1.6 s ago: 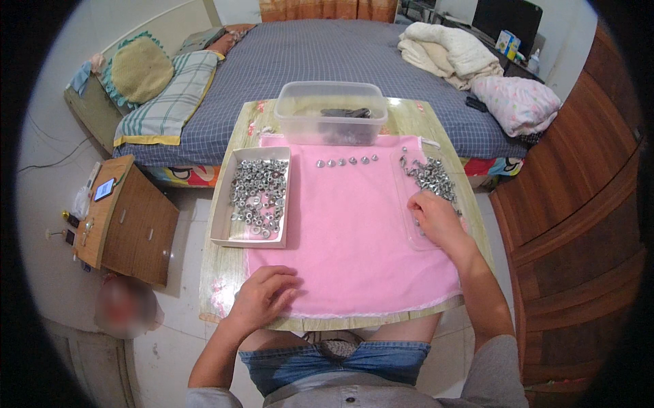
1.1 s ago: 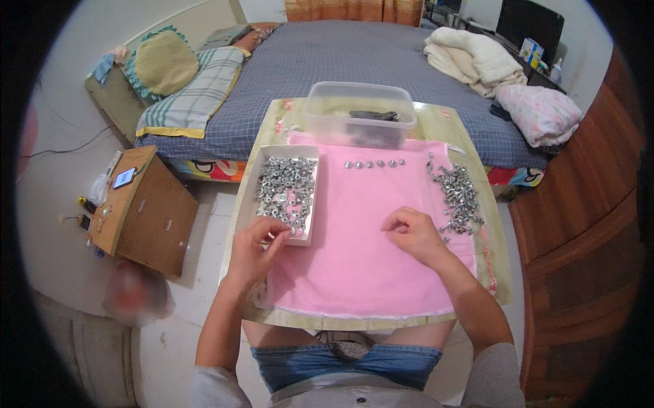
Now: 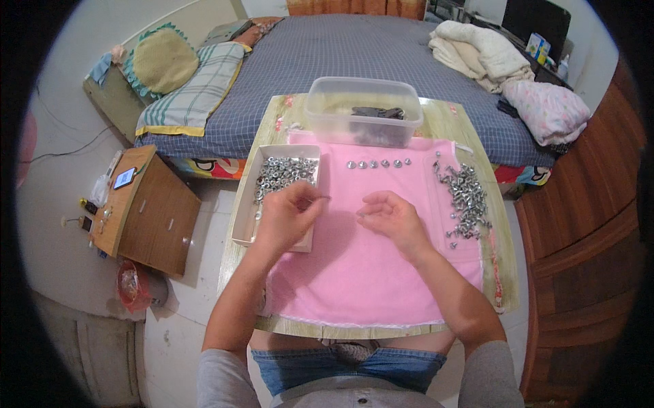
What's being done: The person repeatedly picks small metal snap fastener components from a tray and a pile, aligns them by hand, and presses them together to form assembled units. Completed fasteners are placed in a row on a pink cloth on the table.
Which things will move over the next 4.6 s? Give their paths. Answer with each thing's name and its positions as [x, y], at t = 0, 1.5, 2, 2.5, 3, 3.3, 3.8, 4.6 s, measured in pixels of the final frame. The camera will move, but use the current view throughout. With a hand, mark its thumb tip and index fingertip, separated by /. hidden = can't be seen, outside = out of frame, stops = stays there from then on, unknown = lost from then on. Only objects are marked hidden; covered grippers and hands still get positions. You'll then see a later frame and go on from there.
flat silver washer: [325, 198] [359, 224] stops
left hand: [321, 204]/[318, 201] [352, 226]/[353, 219] [352, 224]/[351, 218] [351, 224]/[349, 219] [349, 222]/[348, 218] [350, 223]/[348, 218] [305, 202]/[304, 192] [323, 213]/[327, 204]
right hand: [366, 220]/[366, 202] [366, 223]/[362, 213] [362, 224]/[359, 223] stops

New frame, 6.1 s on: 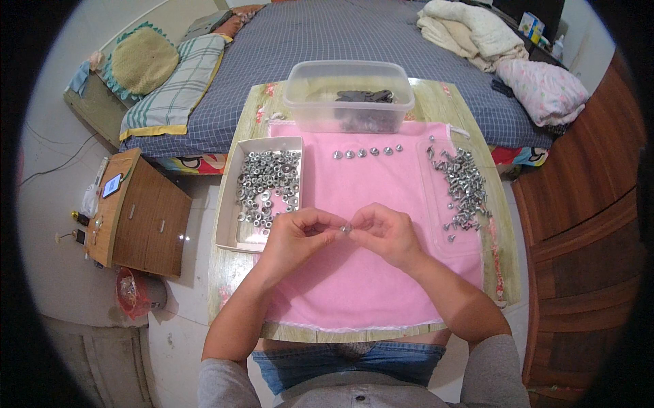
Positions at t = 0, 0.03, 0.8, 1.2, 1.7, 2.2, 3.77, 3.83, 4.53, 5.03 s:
right hand: [353, 233]/[354, 224] [354, 233]/[354, 223] [353, 233]/[353, 224] [354, 230]/[352, 226] [355, 230]/[352, 225] [355, 231]/[353, 222] [356, 223]/[346, 240] [356, 223]/[347, 242] [354, 227]/[347, 224] [354, 234]/[354, 223]

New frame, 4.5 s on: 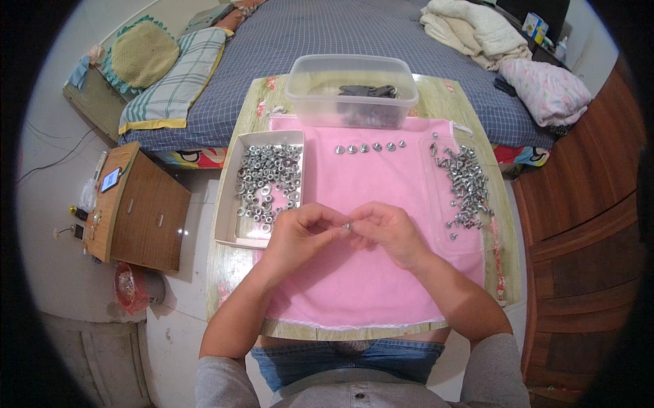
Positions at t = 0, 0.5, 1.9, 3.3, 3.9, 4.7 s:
right hand: [356, 223]/[349, 220] [356, 230]/[356, 220] [355, 230]/[359, 218] [356, 221]/[348, 230] stops

